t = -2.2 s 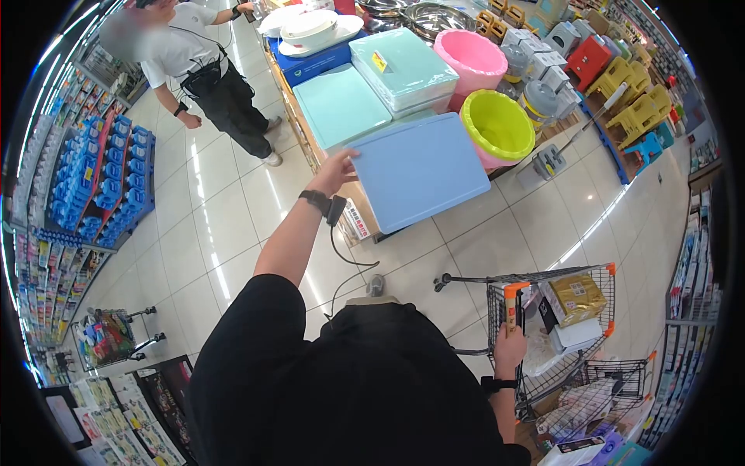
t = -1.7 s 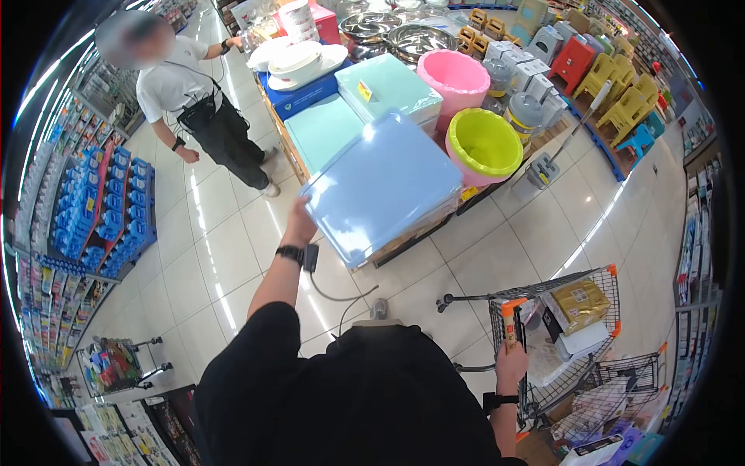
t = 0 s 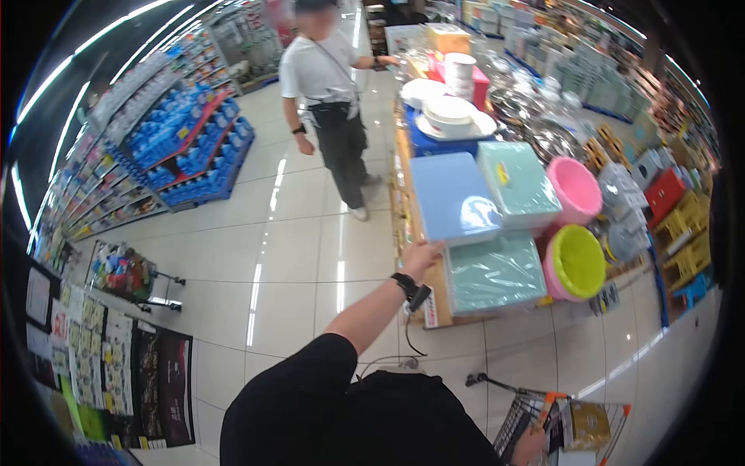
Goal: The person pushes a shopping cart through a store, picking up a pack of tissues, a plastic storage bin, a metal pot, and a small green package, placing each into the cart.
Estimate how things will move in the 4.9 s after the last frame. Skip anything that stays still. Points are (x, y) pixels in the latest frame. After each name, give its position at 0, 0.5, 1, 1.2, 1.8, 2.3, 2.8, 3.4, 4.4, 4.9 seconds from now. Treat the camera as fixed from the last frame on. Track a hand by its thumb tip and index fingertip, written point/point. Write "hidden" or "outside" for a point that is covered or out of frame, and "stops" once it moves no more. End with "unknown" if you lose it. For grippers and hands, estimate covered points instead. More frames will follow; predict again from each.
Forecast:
blue plastic tray: (454, 196) (454, 194) (454, 191) (472, 187) stops
wire shopping cart with orange trim: (565, 433) (574, 410) (580, 388) (617, 402) (631, 386) (628, 383) (638, 379) (656, 378) (679, 363) (690, 346)

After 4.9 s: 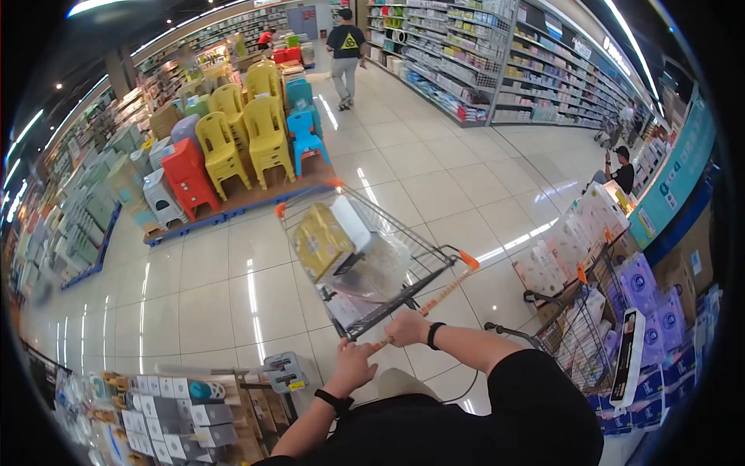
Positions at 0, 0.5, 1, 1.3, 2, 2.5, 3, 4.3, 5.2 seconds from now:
wire shopping cart with orange trim: (363, 261) (298, 227) (251, 228) (222, 230) (168, 245) (142, 246) (129, 253) hidden hidden
left hand: (374, 365)/(371, 351) (346, 311)/(343, 296) (305, 271)/(291, 253) (277, 256)/(261, 241) (171, 266)/(165, 264) (82, 279)/(78, 280) (99, 317)/(99, 323) (79, 319)/(79, 317) (89, 370)/(90, 370)
right hand: (389, 337)/(396, 334) (352, 283)/(358, 279) (306, 243)/(306, 237) (276, 229)/(276, 227) (206, 229)/(208, 223) (164, 234)/(164, 234) (143, 239)/(144, 235) unknown

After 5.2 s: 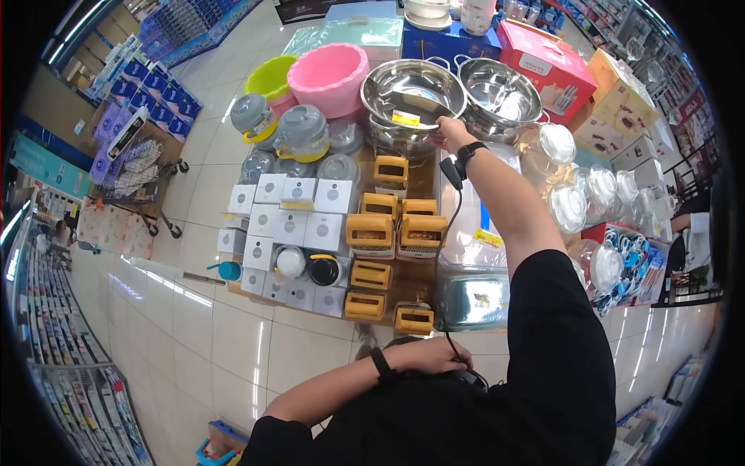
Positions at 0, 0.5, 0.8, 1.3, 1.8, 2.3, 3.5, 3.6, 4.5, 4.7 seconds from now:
steel divided pot with yellow price tag: (412, 94) (422, 77) (411, 96) (419, 97) stops
steel divided pot with two handles: (498, 92) (498, 92) (498, 92) (498, 92) (499, 83) (553, 60) outside outside outside outside
left hand: (465, 368)/(471, 368) (469, 372)/(474, 371) (473, 373)/(478, 373) (477, 364)/(480, 363) (476, 362)/(479, 362) (463, 388)/(471, 388) outside outside outside outside
right hand: (434, 119)/(433, 124) (458, 114)/(453, 114) (440, 118)/(438, 121) (467, 105)/(461, 123) (496, 107)/(491, 111) (550, 115)/(548, 122) outside outside outside outside

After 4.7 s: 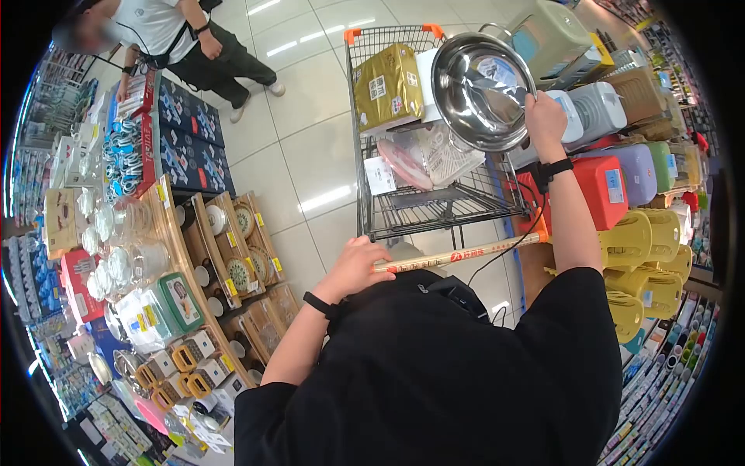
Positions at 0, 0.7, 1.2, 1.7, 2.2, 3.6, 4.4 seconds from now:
wire shopping cart with orange trim: (425, 137) (423, 132) (420, 124) (417, 120) (409, 106) (388, 24) outside
steel divided pot with two handles: (483, 92) (510, 87) (488, 88) (470, 86) (398, 118) outside outside
left hand: (392, 278)/(388, 264) (391, 257)/(383, 245) (386, 249)/(379, 239) (382, 242)/(374, 233) (376, 234)/(368, 227) (354, 134)/(343, 128) (327, 7)/(319, 8)
right hand: (527, 96)/(532, 104) (553, 92)/(555, 93) (532, 95)/(534, 94) (519, 93)/(520, 95) (416, 116)/(419, 117) (481, 93)/(483, 93) outside

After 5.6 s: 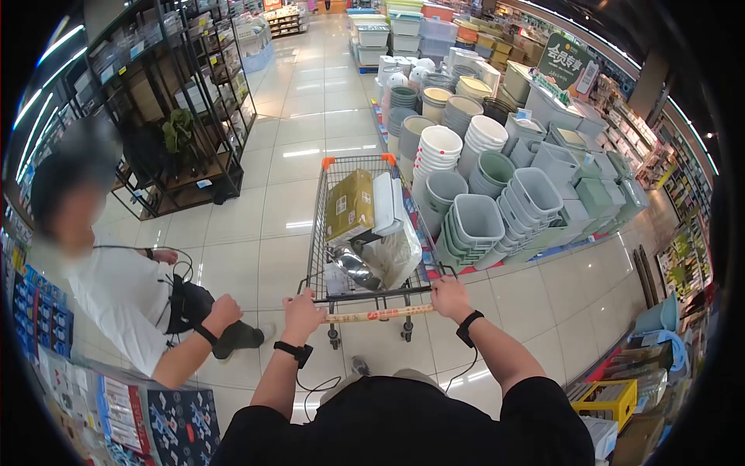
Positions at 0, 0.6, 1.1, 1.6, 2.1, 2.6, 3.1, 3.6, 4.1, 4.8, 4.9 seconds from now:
wire shopping cart with orange trim: (367, 235) (353, 151) (342, 117) (336, 96) (332, 78) (331, 63) (327, 53) (327, 46) (326, 40) (328, 35) (329, 34)
left hand: (323, 307)/(316, 302) (320, 202)/(312, 198) (318, 151)/(312, 154) (322, 120)/(314, 122) (317, 97)/(312, 102) (311, 82)/(306, 86) (309, 66)/(306, 69) (311, 57)/(307, 60) (316, 52)/(312, 55) (324, 43)/(319, 47) (325, 41)/(321, 45)
right hand: (434, 291)/(435, 290) (397, 195)/(400, 197) (385, 144)/(387, 148) (378, 115)/(379, 118) (367, 94)/(367, 96) (353, 77)/(356, 80) (346, 62)/(348, 64) (343, 54)/(344, 56) (343, 47)/(344, 49) (345, 40)/(348, 42) (346, 39)/(349, 41)

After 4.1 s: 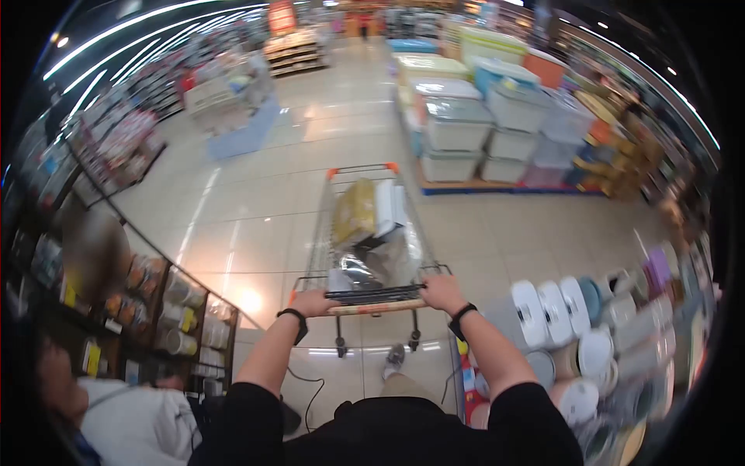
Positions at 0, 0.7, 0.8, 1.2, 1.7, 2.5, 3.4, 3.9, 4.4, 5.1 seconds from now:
wire shopping cart with orange trim: (370, 238) (373, 172) (373, 163) (370, 138) (363, 112) (363, 82) (358, 62) (353, 55) (352, 49) (357, 43)
left hand: (339, 306)/(329, 297) (361, 219)/(349, 224) (364, 209)/(352, 216) (376, 175)/(366, 183) (367, 134)/(360, 140) (348, 104)/(344, 108) (346, 77)/(342, 81) (339, 68)/(336, 71) (340, 60)/(338, 62) (344, 52)/(343, 54)
right hand: (425, 290)/(428, 288) (422, 207)/(428, 206) (425, 197)/(430, 196) (429, 167)/(430, 166) (411, 129)/(412, 130) (391, 92)/(394, 96) (374, 69)/(380, 73) (366, 62)/(372, 66) (365, 54)/(370, 58) (366, 48)/(371, 51)

